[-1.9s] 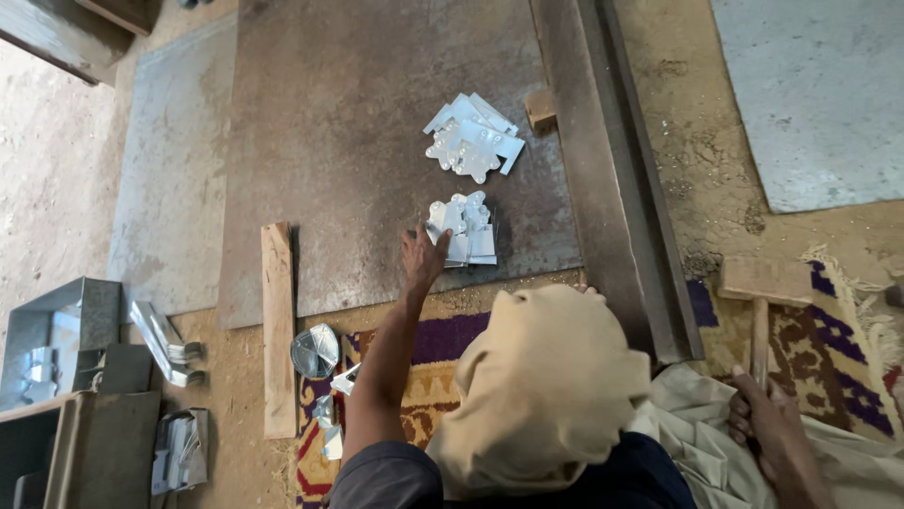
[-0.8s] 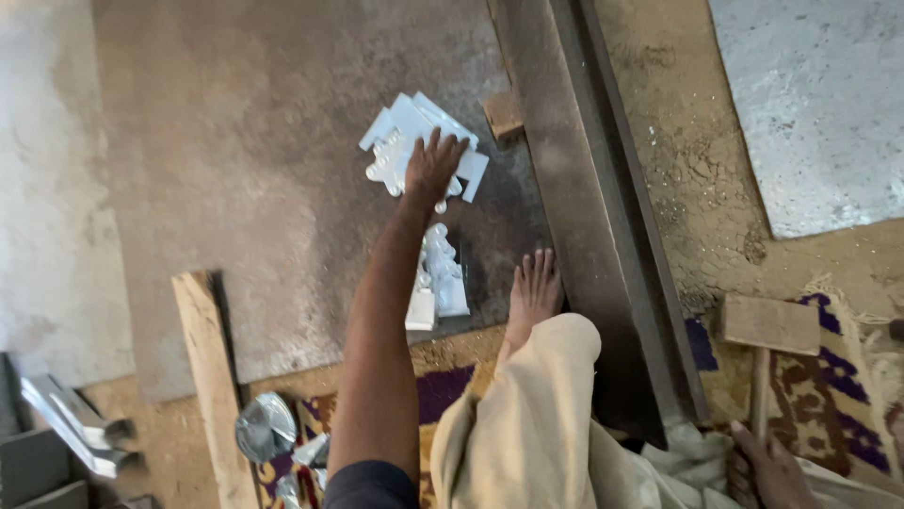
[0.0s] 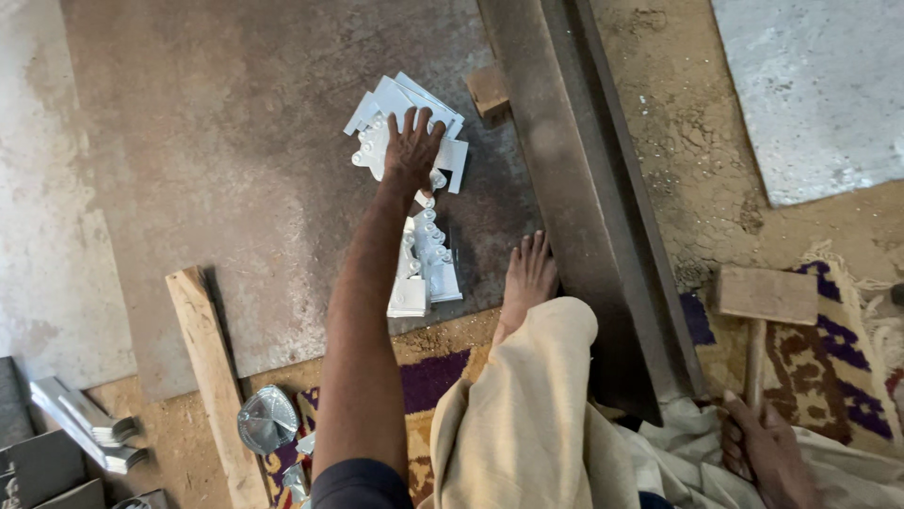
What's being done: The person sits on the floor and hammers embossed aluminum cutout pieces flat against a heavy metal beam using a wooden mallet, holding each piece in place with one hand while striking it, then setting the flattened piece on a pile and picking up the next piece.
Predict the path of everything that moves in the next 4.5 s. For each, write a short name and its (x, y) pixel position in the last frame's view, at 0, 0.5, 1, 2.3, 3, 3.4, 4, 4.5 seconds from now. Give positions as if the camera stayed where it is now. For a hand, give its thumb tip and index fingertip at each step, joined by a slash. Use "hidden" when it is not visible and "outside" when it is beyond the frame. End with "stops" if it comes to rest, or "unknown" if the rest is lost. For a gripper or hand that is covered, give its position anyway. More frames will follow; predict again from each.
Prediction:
wooden mallet: (763, 312) (760, 304) (722, 215) (668, 133) (719, 140) (641, 164) (694, 207) (697, 170)
embossed aluminum cutout: (421, 158) (542, 184) (549, 198) (553, 197) (550, 197) (547, 197) (554, 140) (537, 147)
left hand: (427, 191)/(442, 124) (533, 166)/(535, 148) (549, 177)/(547, 150) (551, 179)/(549, 162) (550, 178)/(542, 165) (551, 177)/(541, 159) (521, 159)/(523, 154) (542, 169)/(543, 160)
right hand: (726, 398)/(731, 416) (747, 379)/(741, 413) (711, 322)/(702, 350) (670, 248)/(668, 290) (712, 264)/(712, 235) (673, 263)/(680, 249) (679, 306)/(684, 334) (697, 285)/(686, 311)

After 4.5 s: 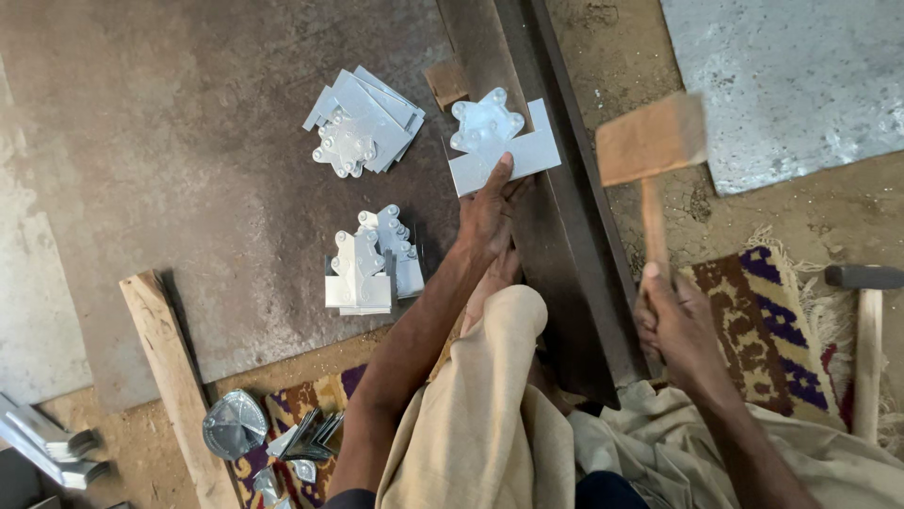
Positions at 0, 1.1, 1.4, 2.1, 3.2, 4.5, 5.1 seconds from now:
wooden mallet: (650, 161) (652, 116) (745, 29) (754, 90) (594, 157) (658, 128) (617, 72)
embossed aluminum cutout: (497, 141) (506, 143) (501, 141) (500, 146) (495, 149) (546, 149) (547, 148)
left hand: (505, 163)/(507, 154) (509, 168)/(513, 162) (508, 166)/(505, 165) (508, 170)/(507, 168) (497, 184)/(505, 178) (512, 151)/(519, 154) (513, 153)/(519, 156)
right hand: (652, 272)/(643, 298) (673, 214)/(642, 253) (724, 212)/(693, 247) (668, 235)/(673, 263) (619, 241)/(616, 282) (656, 250)/(648, 285) (633, 202)/(635, 231)

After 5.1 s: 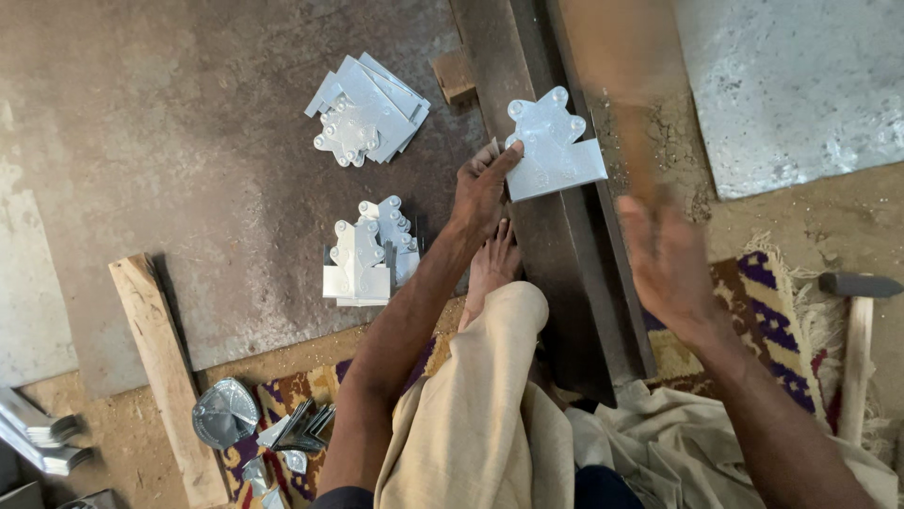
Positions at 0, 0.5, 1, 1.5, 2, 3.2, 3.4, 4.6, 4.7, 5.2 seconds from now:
wooden mallet: (626, 71) (577, 95) (622, 89) (853, 94) (789, 153) (600, 92) (693, 104) (717, 266) stops
embossed aluminum cutout: (551, 146) (548, 149) (550, 147) (552, 147) (551, 146) (549, 146) (547, 150) (369, 254) stops
embossed aluminum cutout: (359, 116) (359, 116) (359, 116) (359, 116) (359, 116) (359, 116) (359, 116) (372, 114) (383, 118) (393, 121)
left hand: (516, 149)/(522, 153) (517, 146)/(521, 149) (512, 140)/(517, 142) (517, 145)/(520, 149) (519, 144)/(520, 151) (522, 146)/(525, 150) (513, 149)/(521, 154) (405, 147)/(350, 122) (416, 163)/(369, 138) (398, 126)/(413, 82)
right hand: (636, 202)/(636, 232) (613, 200)/(614, 204) (634, 225)/(637, 231) (741, 288)/(712, 306) (689, 284)/(679, 284) (627, 229)/(640, 243) (666, 243)/(660, 262) (679, 347)/(683, 372) stops

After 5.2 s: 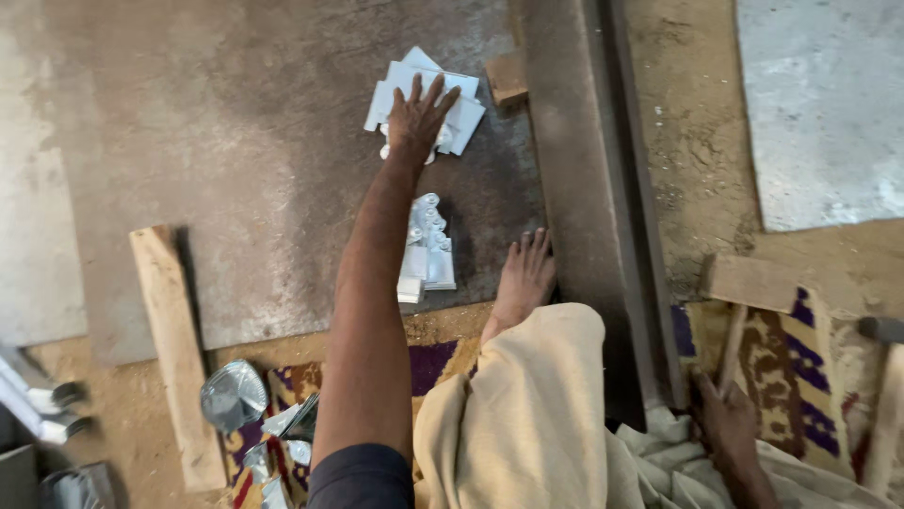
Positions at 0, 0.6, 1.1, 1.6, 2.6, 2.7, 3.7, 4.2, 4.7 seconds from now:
wooden mallet: (747, 298) (697, 300) (727, 295) (714, 235) (650, 134) (714, 103) (622, 156) (715, 188) (817, 119)
embossed aluminum cutout: (428, 117) (462, 119) (542, 179) (551, 179) (551, 179) (554, 178) (548, 181) (554, 115) (544, 134)
left hand: (433, 123)/(453, 80) (439, 109)/(429, 94) (537, 161)/(535, 136) (553, 159)/(549, 132) (552, 161)/(551, 137) (553, 160)/(550, 135) (551, 162)/(542, 149) (534, 135)/(539, 126) (550, 155)/(544, 144)
right hand: (699, 375)/(698, 399) (658, 367)/(657, 385) (700, 366)/(688, 389) (678, 336)/(677, 354) (700, 228)/(672, 266) (708, 227)/(677, 261) (677, 261)/(688, 270) (691, 294)/(683, 316) (740, 283)/(720, 302)

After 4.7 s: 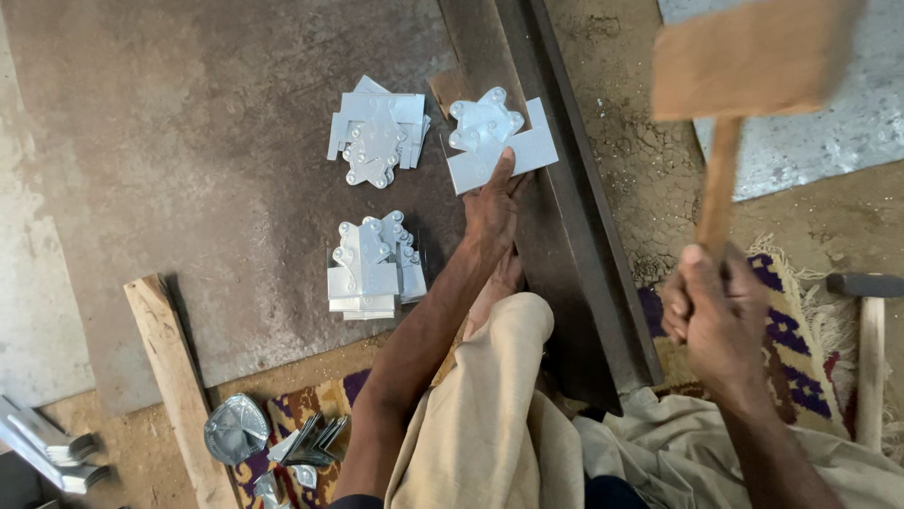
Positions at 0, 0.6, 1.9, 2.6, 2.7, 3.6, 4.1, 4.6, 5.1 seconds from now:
wooden mallet: (737, 92) (765, 74) (570, 141) (603, 134) (653, 118) (599, 152) (675, 145) (651, 122) (658, 80)
embossed aluminum cutout: (494, 140) (497, 143) (491, 142) (499, 145) (500, 146) (502, 147) (544, 145) stops
left hand: (509, 157)/(506, 147) (509, 160)/(506, 153) (509, 159)/(509, 161) (513, 167)/(511, 164) (511, 169)/(502, 165) (468, 146)/(473, 145) (509, 147)/(515, 150) (514, 149)/(517, 155) (514, 151)/(516, 158)
right hand: (693, 258)/(680, 278) (701, 215)/(659, 247) (631, 221)/(654, 231) (640, 223)/(630, 266) (650, 215)/(635, 257) (626, 248)/(619, 285) (667, 255)/(657, 288) (657, 243)/(645, 276) (662, 228)/(649, 264)

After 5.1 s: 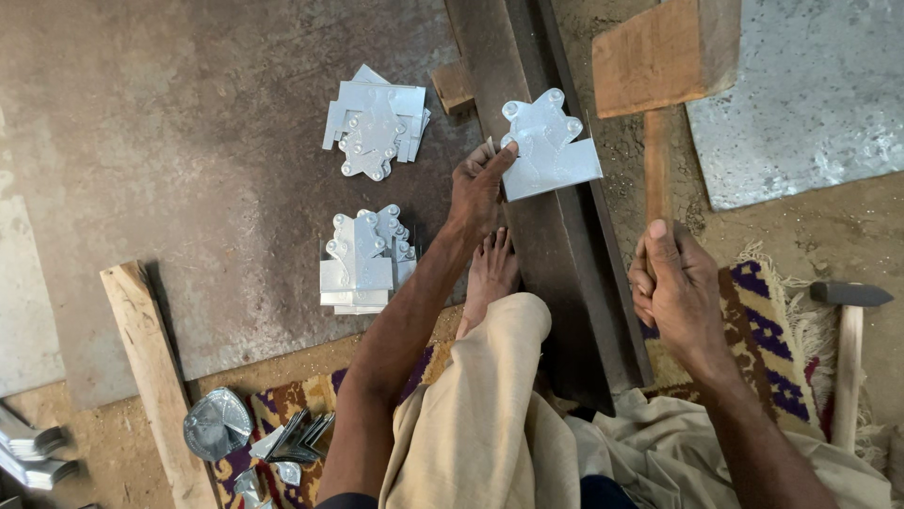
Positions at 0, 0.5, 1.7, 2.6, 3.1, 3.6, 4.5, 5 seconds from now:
wooden mallet: (661, 85) (716, 44) (606, 70) (623, 125) (614, 166) (589, 174) (714, 52) (665, 147)
right hand: (659, 231)/(644, 267) (691, 227)/(660, 248) (618, 192)/(605, 185) (640, 249)/(631, 281) (641, 282)/(638, 309) (634, 283)/(635, 307) (685, 225)/(664, 261) (668, 266)/(666, 298)

